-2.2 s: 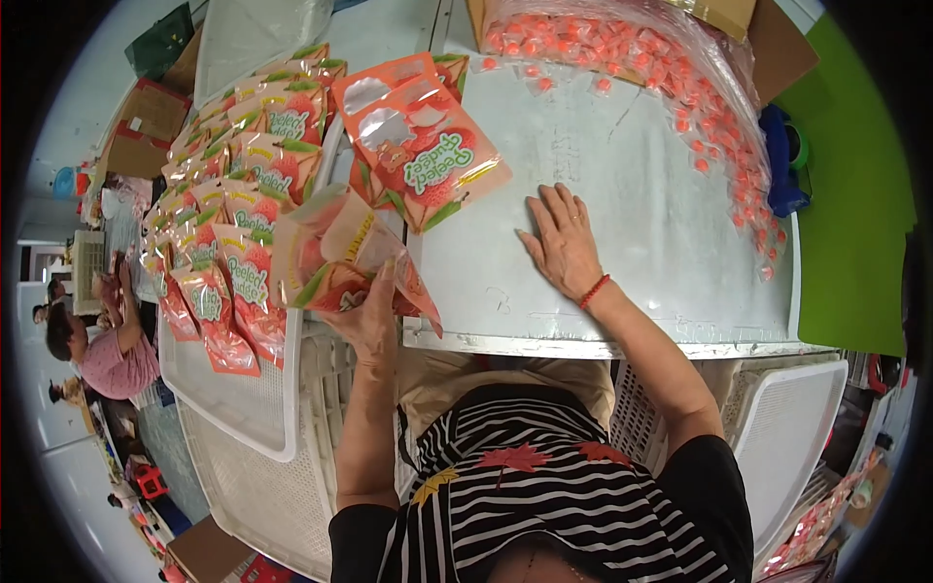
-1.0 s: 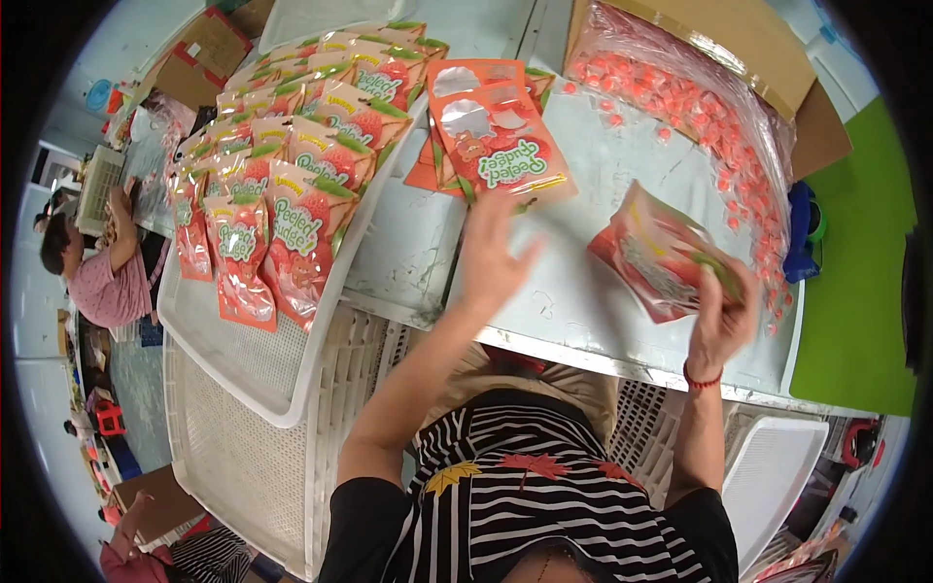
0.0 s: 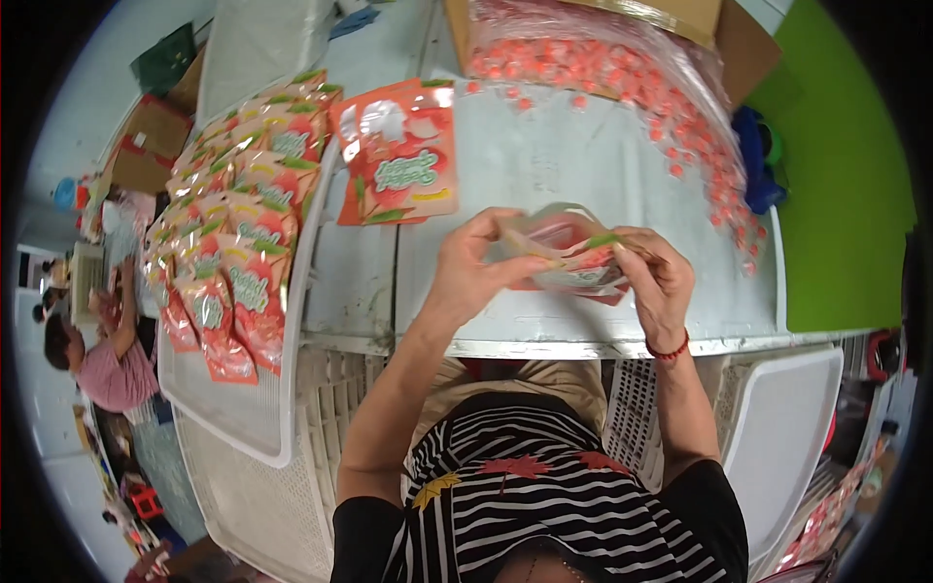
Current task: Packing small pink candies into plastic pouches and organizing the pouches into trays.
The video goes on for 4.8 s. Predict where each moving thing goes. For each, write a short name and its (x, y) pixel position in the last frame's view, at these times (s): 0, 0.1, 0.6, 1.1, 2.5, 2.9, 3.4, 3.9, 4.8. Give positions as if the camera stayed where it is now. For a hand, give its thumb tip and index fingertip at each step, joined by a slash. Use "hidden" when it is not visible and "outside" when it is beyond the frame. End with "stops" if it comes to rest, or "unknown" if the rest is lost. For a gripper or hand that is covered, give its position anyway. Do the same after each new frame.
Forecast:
pink Peeled Fudge pouch: (566, 255) (557, 259) (558, 276) (531, 283) (238, 354) (173, 390) (193, 325) (203, 306) (203, 301)
left hand: (540, 264)/(531, 216) (536, 260)/(531, 225) (525, 244)/(531, 229) (524, 263)/(526, 255) (212, 329)/(218, 315) (146, 373)/(154, 364) (150, 306)/(171, 301) (160, 294)/(183, 289) (212, 296)/(196, 304)
right hand: (615, 253)/(611, 247) (612, 256)/(607, 249) (617, 241)/(610, 236) (559, 284)/(578, 261) (306, 324)/(280, 289) (174, 369)/(182, 353) (241, 325)/(252, 333) (254, 327)/(265, 338) (252, 327)/(264, 332)

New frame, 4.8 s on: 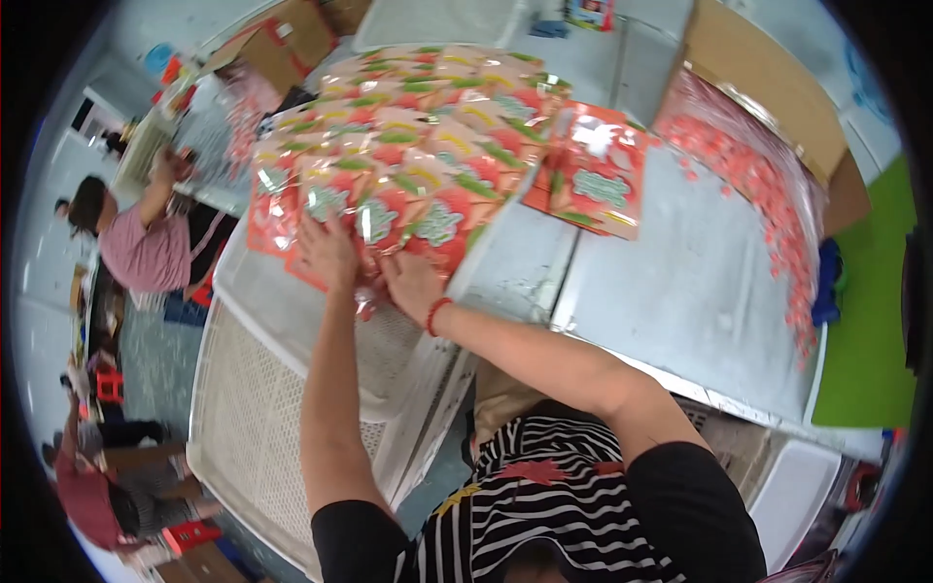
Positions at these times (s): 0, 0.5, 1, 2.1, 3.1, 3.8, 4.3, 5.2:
pink Peeled Fudge pouch: (329, 208) (348, 200) stops
pink Peeled Fudge pouch: (602, 172) (602, 172) (611, 174) (662, 243) (677, 308) (667, 286) (624, 292) (592, 296)
handful of wrapped pink candies: hidden hidden hidden hidden hidden hidden (710, 149) (697, 268)
left hand: (337, 209)/(307, 209) (456, 194)/(445, 172) (578, 227)/(589, 214) (665, 284)/(660, 279) (699, 377)/(728, 344) (669, 322)/(693, 268) (626, 330)/(622, 264) (588, 313)/(571, 243)
right hand: (385, 259)/(390, 269) (598, 319)/(593, 312) (619, 329)/(611, 321) (683, 293)/(684, 284) (692, 333)/(683, 320) (729, 288)/(713, 294) (682, 140)/(700, 127) (724, 254)/(722, 236)

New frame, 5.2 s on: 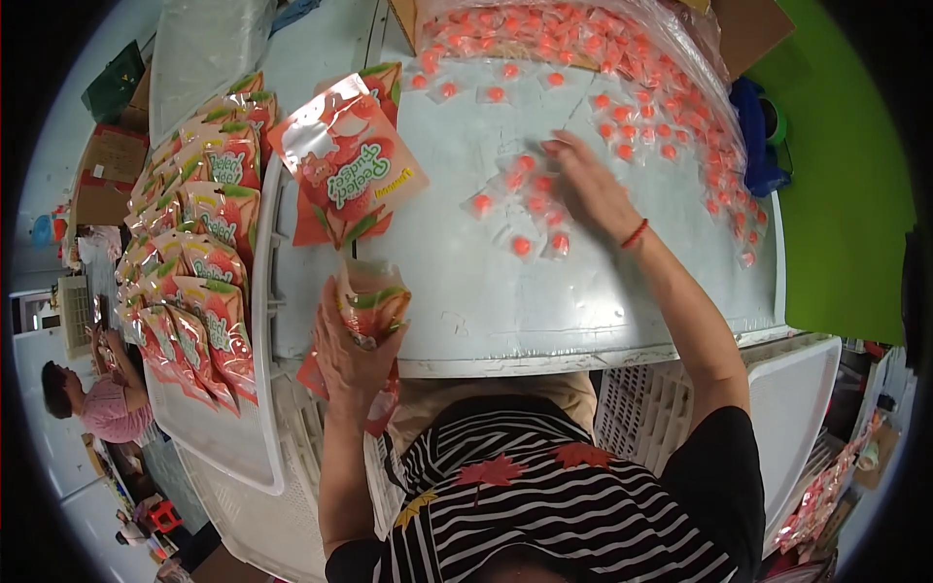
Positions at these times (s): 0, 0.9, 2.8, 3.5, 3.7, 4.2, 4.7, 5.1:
pink Peeled Fudge pouch: (364, 332) (354, 343) (337, 329) stops
handful of wrapped pink candies: (528, 201) (509, 215) (458, 261) stops
handful of wrapped pink candies: hidden hidden (584, 122) (543, 163) (497, 189) (465, 220) stops
handful of wrapped pink candies: hidden hidden hidden hidden hidden (655, 116) (627, 191) (627, 191)
left hand: (399, 327)/(329, 278) (390, 334)/(317, 296) (368, 327)/(296, 288) stops
right hand: (563, 165)/(560, 137) (541, 280)/(550, 249) (563, 142)/(570, 119) (534, 177)/(549, 141) (469, 211)/(473, 179) (633, 121)/(640, 101) (745, 194)/(725, 180) (673, 212)/(673, 195)

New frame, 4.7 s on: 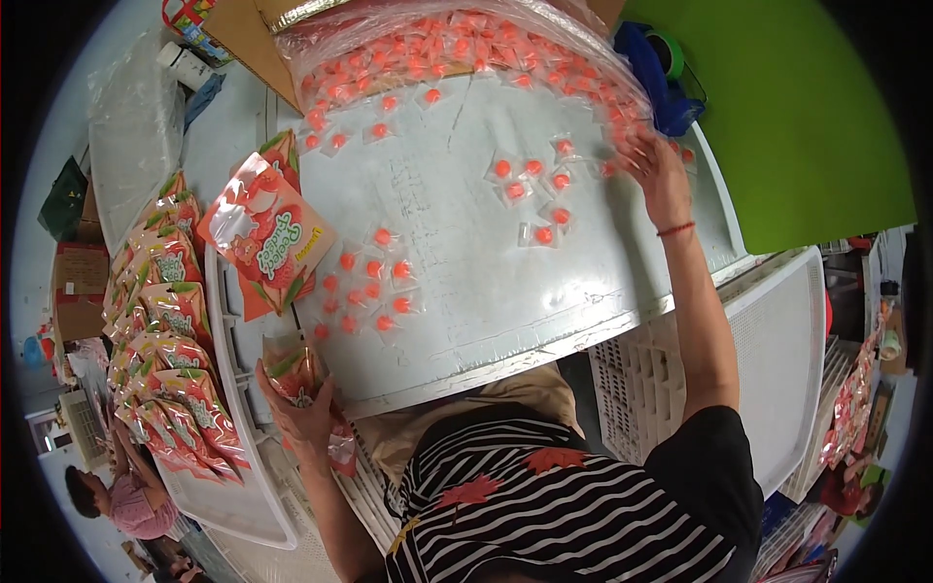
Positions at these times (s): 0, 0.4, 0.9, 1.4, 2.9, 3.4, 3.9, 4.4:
pink Peeled Fudge pouch: (300, 386) (300, 387) (300, 388) (344, 341) (284, 373) (307, 368) (326, 347) (330, 339)
handful of wrapped pink candies: (354, 306) (354, 306) (354, 306) (354, 306) (336, 309) (357, 281) (340, 308) hidden
handful of wrapped pink candies: (382, 258) (382, 258) (382, 258) hidden (354, 271) hidden hidden hidden
handful of wrapped pink candies: (532, 178) (532, 178) (512, 179) (468, 207) (387, 254) (385, 251) hidden hidden
right hand: (655, 138)/(631, 132) (584, 183)/(579, 166) (505, 232)/(502, 167) (448, 220)/(458, 206) (359, 286)/(355, 240) (375, 274)/(369, 258) (344, 286)/(352, 276) (294, 240)/(319, 255)

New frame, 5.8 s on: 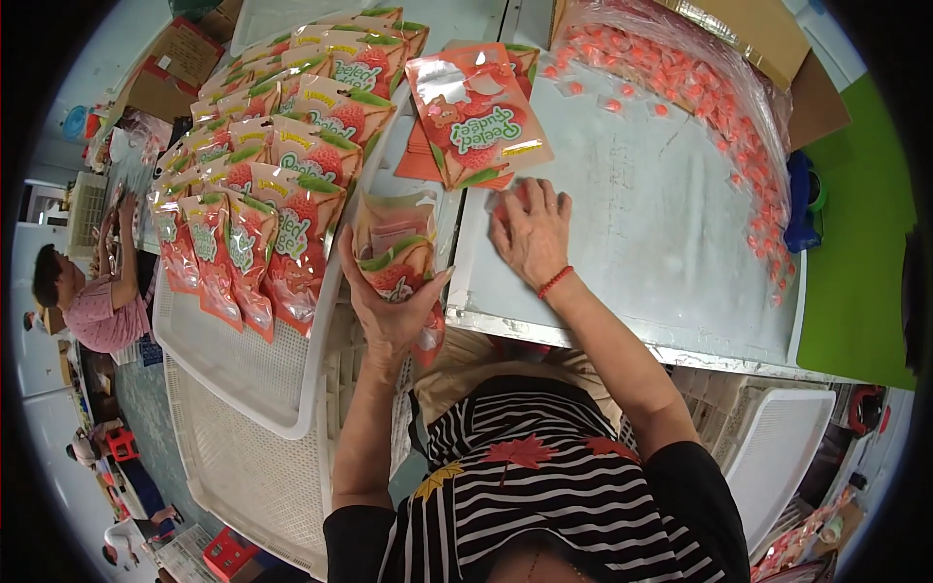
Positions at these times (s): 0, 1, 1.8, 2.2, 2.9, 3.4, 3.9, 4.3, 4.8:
pink Peeled Fudge pouch: (397, 262) (505, 216) (509, 215) (520, 223) (384, 223) (480, 247) (523, 281) (368, 379) (557, 255)
handful of wrapped pink candies: (522, 197) (583, 155) (555, 181) hidden hidden hidden hidden hidden hidden
left hand: (439, 277)/(345, 234) (545, 244)/(507, 166) (554, 242)/(504, 160) (577, 235)/(516, 149) (408, 227)/(308, 210) (517, 274)/(439, 214) (560, 315)/(500, 242) (410, 380)/(384, 317) (581, 289)/(529, 210)
right hand: (497, 225)/(509, 193) (604, 131)/(592, 109) (572, 136)/(559, 147) (554, 164)/(555, 133) (453, 235)/(449, 203) (488, 251)/(484, 221) (523, 254)/(513, 210) (408, 223)/(404, 213) (588, 247)/(585, 228)

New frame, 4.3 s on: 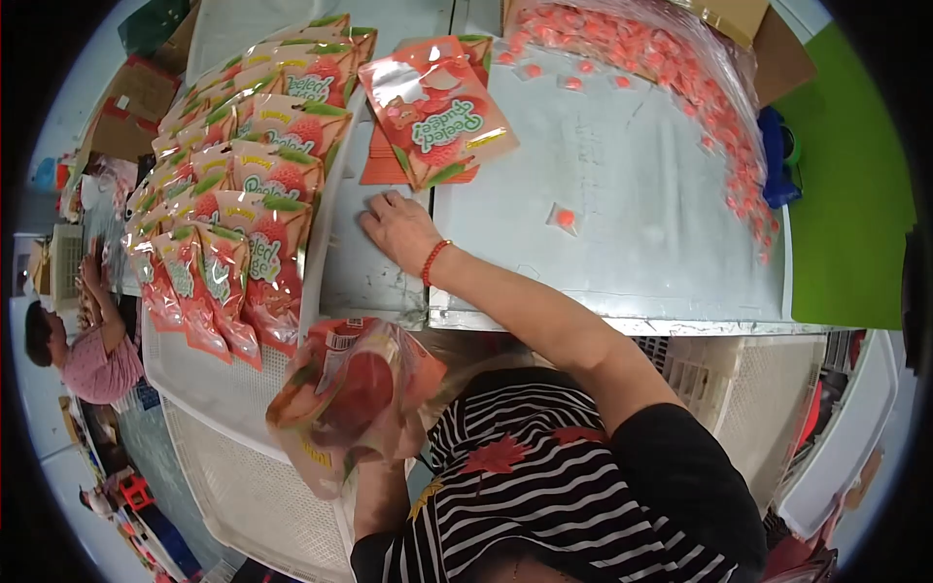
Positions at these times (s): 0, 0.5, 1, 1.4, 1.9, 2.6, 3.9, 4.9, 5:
pink Peeled Fudge pouch: (354, 396) (528, 243) (498, 223) (476, 224) (501, 272) (494, 298) (513, 294) (545, 319) (542, 319)
left hand: (396, 391)/(361, 332) (558, 275)/(492, 203) (558, 252)/(481, 185) (557, 230)/(460, 177) (485, 212)/(469, 181) (451, 258)/(473, 243) (515, 323)/(475, 246) (541, 302)/(515, 288) (535, 304)/(506, 285)
right hand: (378, 233)/(372, 222) (562, 230)/(556, 212) (553, 229)/(554, 210) (523, 249)/(520, 218) (541, 264)/(564, 236) (574, 261)/(577, 231) (577, 267)/(587, 259) (591, 279)/(598, 273) (600, 273)/(608, 270)

